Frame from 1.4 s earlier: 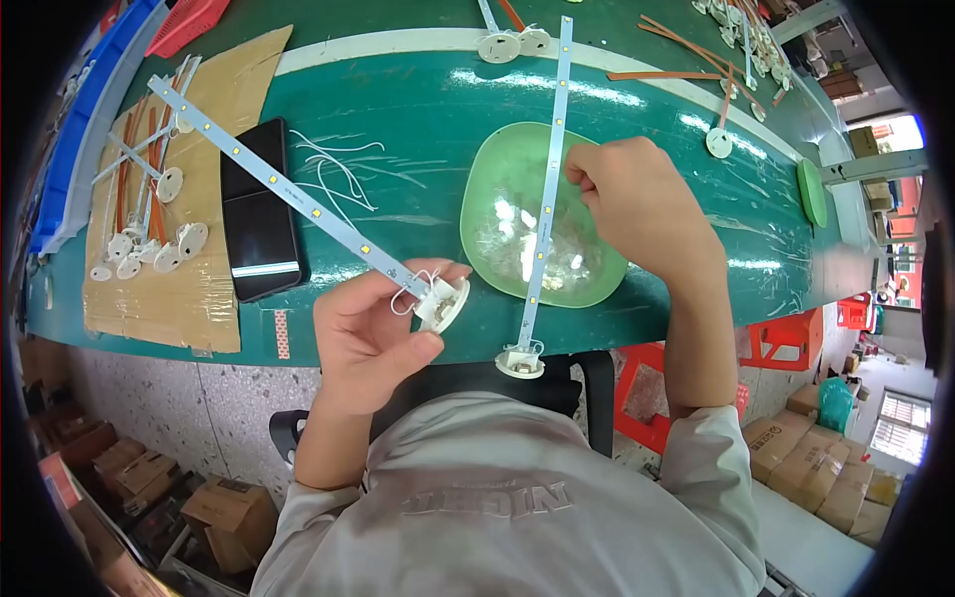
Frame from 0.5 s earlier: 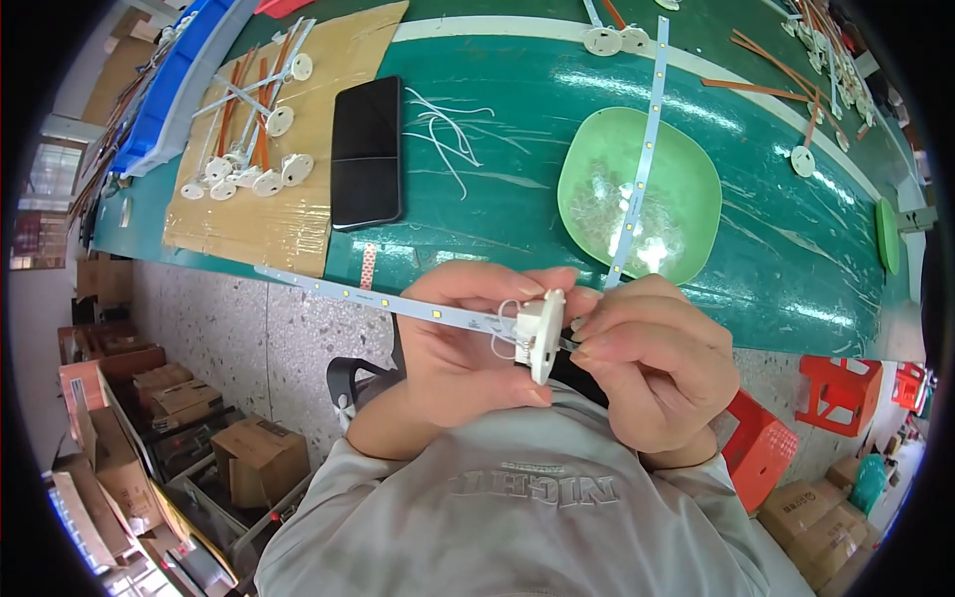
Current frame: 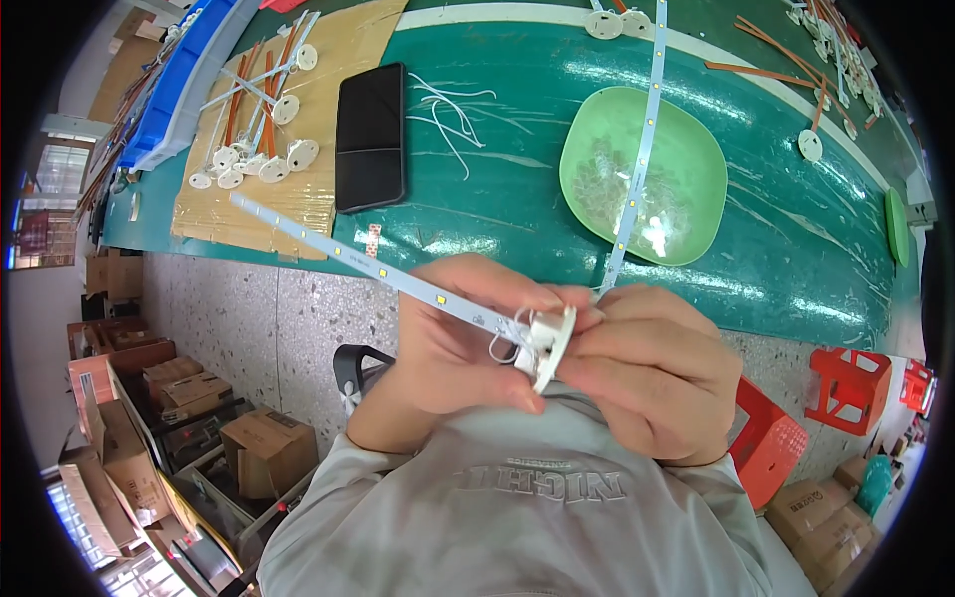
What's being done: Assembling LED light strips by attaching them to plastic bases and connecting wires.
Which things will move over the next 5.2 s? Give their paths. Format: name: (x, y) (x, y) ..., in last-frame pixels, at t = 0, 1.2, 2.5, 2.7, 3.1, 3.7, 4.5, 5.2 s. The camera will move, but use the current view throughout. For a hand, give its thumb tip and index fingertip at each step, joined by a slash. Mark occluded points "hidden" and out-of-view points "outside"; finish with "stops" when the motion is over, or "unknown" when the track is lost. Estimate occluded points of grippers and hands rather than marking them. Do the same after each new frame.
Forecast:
LED strip with round white base: (403, 282) (280, 177) hidden hidden hidden hidden hidden hidden
LED strip with round white base: (642, 172) (638, 137) (446, 218) (448, 214) (419, 189) (385, 147) (372, 192) (393, 276)
left hand: (514, 419)/(528, 293) (456, 294)/(409, 158) (540, 459)/(585, 334) (535, 443)/(577, 322) (519, 435)/(549, 317) (504, 277)/(513, 200) (515, 282)/(502, 192) (546, 351)/(547, 217)
right hand: (577, 363)/(579, 343) (598, 353)/(611, 336) (583, 405)/(578, 395) (561, 395)/(563, 386) (560, 377)/(547, 373) (658, 187)/(656, 163) (676, 175)/(676, 166) (575, 294)/(571, 283)

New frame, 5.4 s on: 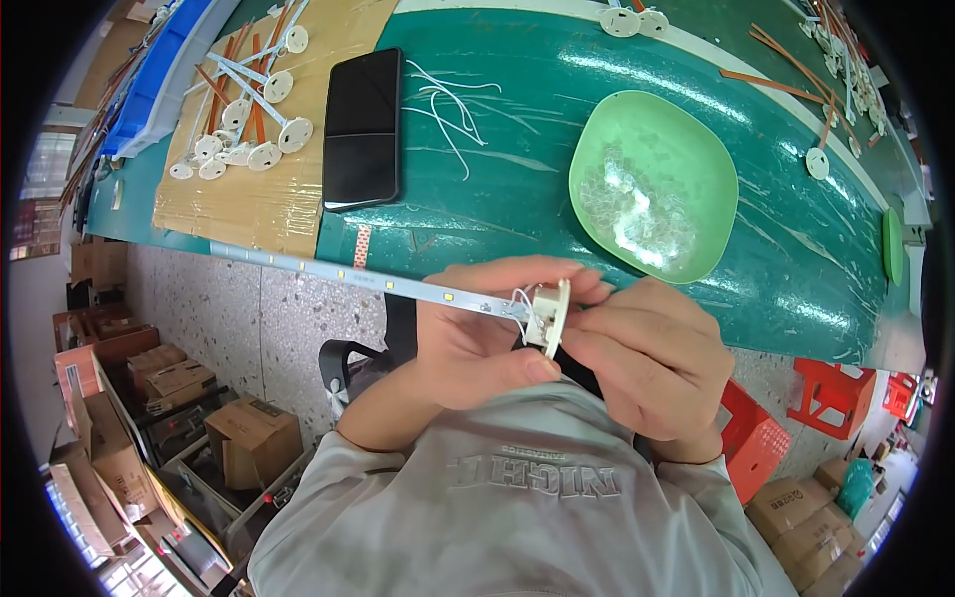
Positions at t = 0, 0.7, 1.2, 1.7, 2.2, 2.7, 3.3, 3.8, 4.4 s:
LED strip with round white base: (395, 285) (416, 310) (408, 318) (406, 290) hidden hidden hidden hidden hidden
LED strip with round white base: (640, 7) (640, 7) (640, 7) (640, 7) (640, 7) (640, 7) outside (446, 187) (478, 167)
left hand: (549, 370)/(560, 248) (547, 420)/(576, 282) (550, 429)/(578, 283) (544, 398)/(571, 264) (208, 139)/(210, 149) (279, 150)/(301, 138) (559, 236)/(545, 187) (586, 443)/(628, 351) (561, 438)/(596, 335)
right hand: (592, 358)/(586, 323) (575, 345)/(587, 345) (582, 339)/(589, 335) (571, 333)/(576, 326) (644, 315)/(669, 316) (705, 84)/(712, 75) (668, 147)/(662, 110) (633, 402)/(634, 400) (625, 371)/(619, 372)

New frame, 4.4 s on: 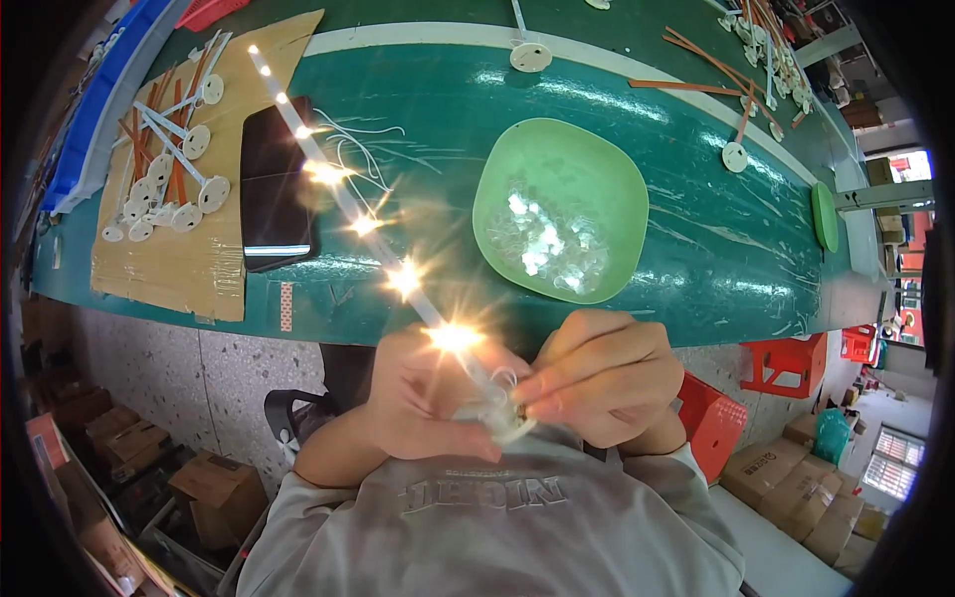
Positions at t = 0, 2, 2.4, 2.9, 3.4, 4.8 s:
LED strip with round white base: (373, 239) (289, 380) (299, 393) (280, 393) (292, 403) hidden
LED strip with round white base: (519, 18) (519, 18) (519, 18) (519, 18) (519, 18) (416, 109)
left hand: (495, 468)/(513, 369) (446, 413)/(396, 332) (452, 416)/(403, 348) (433, 441)/(400, 373) (437, 421)/(379, 370) (402, 364)/(397, 291)
right hand: (545, 400)/(536, 404) (467, 369)/(465, 353) (464, 378)/(462, 369) (444, 404)/(443, 397) (443, 381)/(442, 381) (556, 268)/(534, 249)

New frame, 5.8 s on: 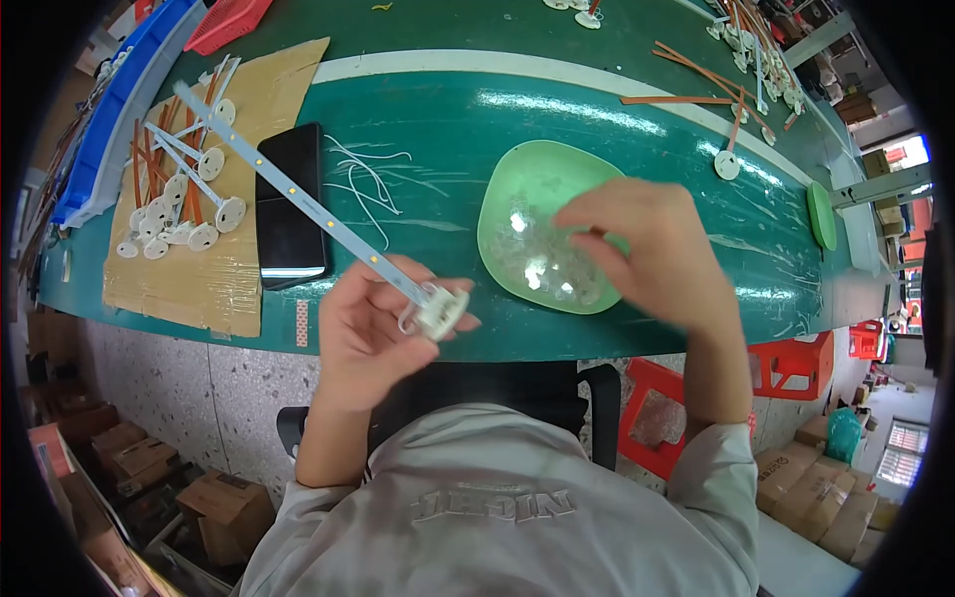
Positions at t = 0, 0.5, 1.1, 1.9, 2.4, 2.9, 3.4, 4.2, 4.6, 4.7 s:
LED strip with round white base: (306, 204) (320, 206) (288, 298) (337, 348) (304, 354) (308, 403) (228, 340) hidden hidden hidden
LED strip with round white base: (594, 7) (594, 7) (594, 7) (594, 7) (594, 7) (594, 7) (594, 7) (594, 7) outside (723, 62)
left hand: (434, 342)/(420, 268) (434, 338)/(424, 266) (472, 350)/(437, 289) (477, 400)/(426, 276) (458, 436)/(451, 344) (466, 446)/(432, 360) (432, 407)/(403, 318) (105, 271)/(112, 256) (377, 304)/(339, 273) (472, 298)/(423, 244)
right hand: (583, 243)/(571, 221) (595, 244)/(586, 232) (606, 220)/(602, 209) (500, 374)/(500, 359) (487, 407)/(483, 398) (469, 403)/(476, 394) (461, 391)/(450, 373) outside (643, 39)/(636, 39) (674, 101)/(657, 91)

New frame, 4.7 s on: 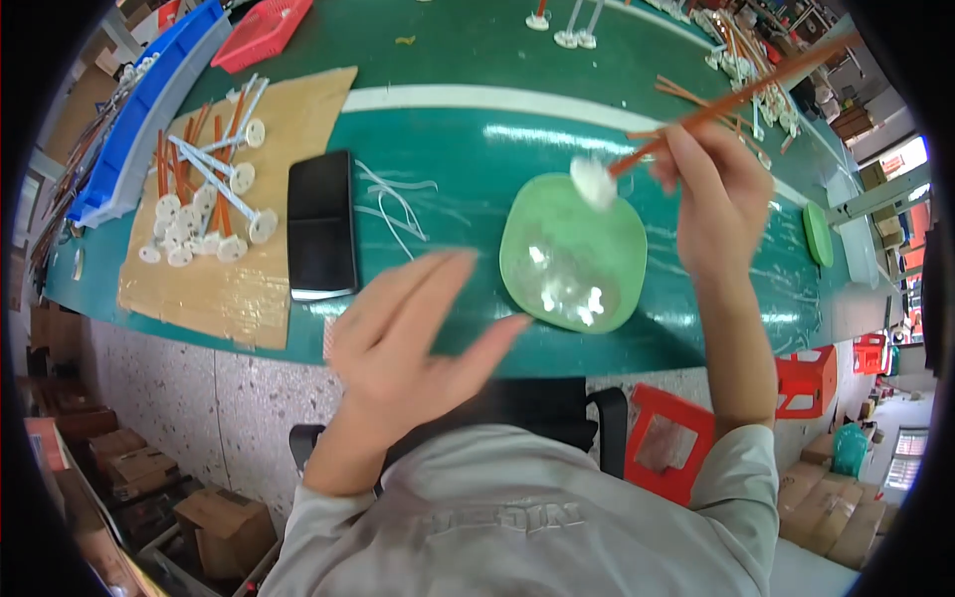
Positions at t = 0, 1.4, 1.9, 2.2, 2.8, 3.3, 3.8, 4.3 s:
LED strip with round white base: (716, 107) (460, 262) (454, 262) (422, 249) (389, 225) (375, 239) (386, 305) (362, 360)
left hand: (502, 311)/(465, 260) (496, 377)/(519, 315) (487, 427)/(505, 357) (492, 415)/(503, 340) (485, 344)/(484, 284) (490, 352)/(487, 288) (492, 379)/(477, 293) (489, 400)/(452, 324)
right hand: (678, 139)/(663, 130) (536, 354)/(544, 335) (549, 378)/(549, 380) (555, 352)/(553, 345) (585, 261)/(585, 250) (609, 249)/(609, 232) (569, 329)/(564, 318) (501, 384)/(499, 372)

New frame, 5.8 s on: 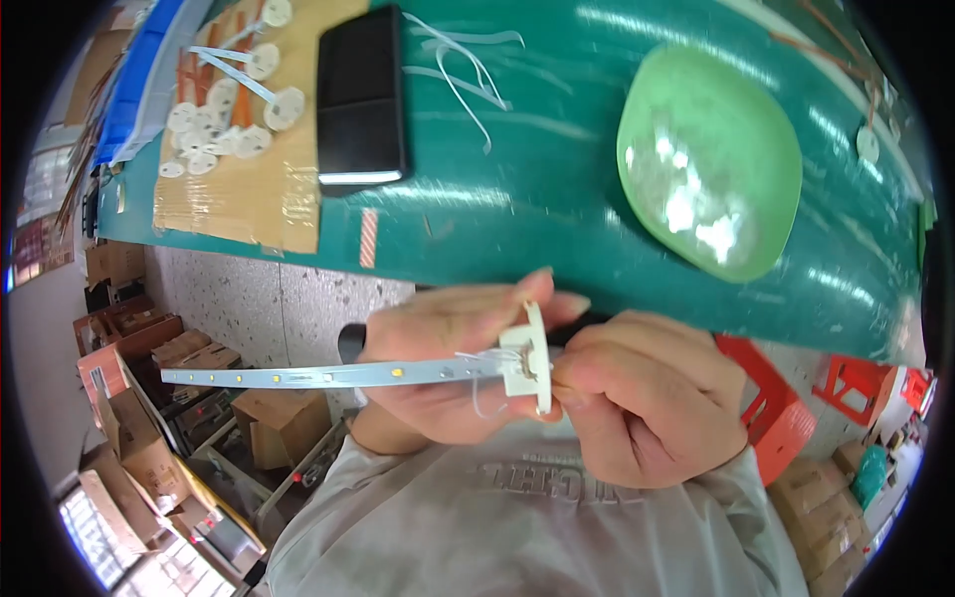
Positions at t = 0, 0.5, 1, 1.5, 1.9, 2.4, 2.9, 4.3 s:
LED strip with round white base: (366, 375) (181, 89) hidden hidden hidden hidden hidden hidden
LED strip with round white base: hidden hidden hidden hidden hidden (835, 349) (676, 187) (383, 11)
left hand: (540, 405)/(513, 280) (207, 136)/(190, 161) (285, 195)/(261, 182) (300, 206)/(296, 193) (500, 261)/(507, 187) (610, 375)/(664, 309) (585, 403)/(590, 343) (572, 254)/(538, 162)
right hand: (572, 375)/(574, 358) (787, 304)/(798, 292) outside outside (844, 59)/(815, 74) (722, 247)/(684, 260) (628, 392)/(656, 403) (717, 161)/(696, 144)

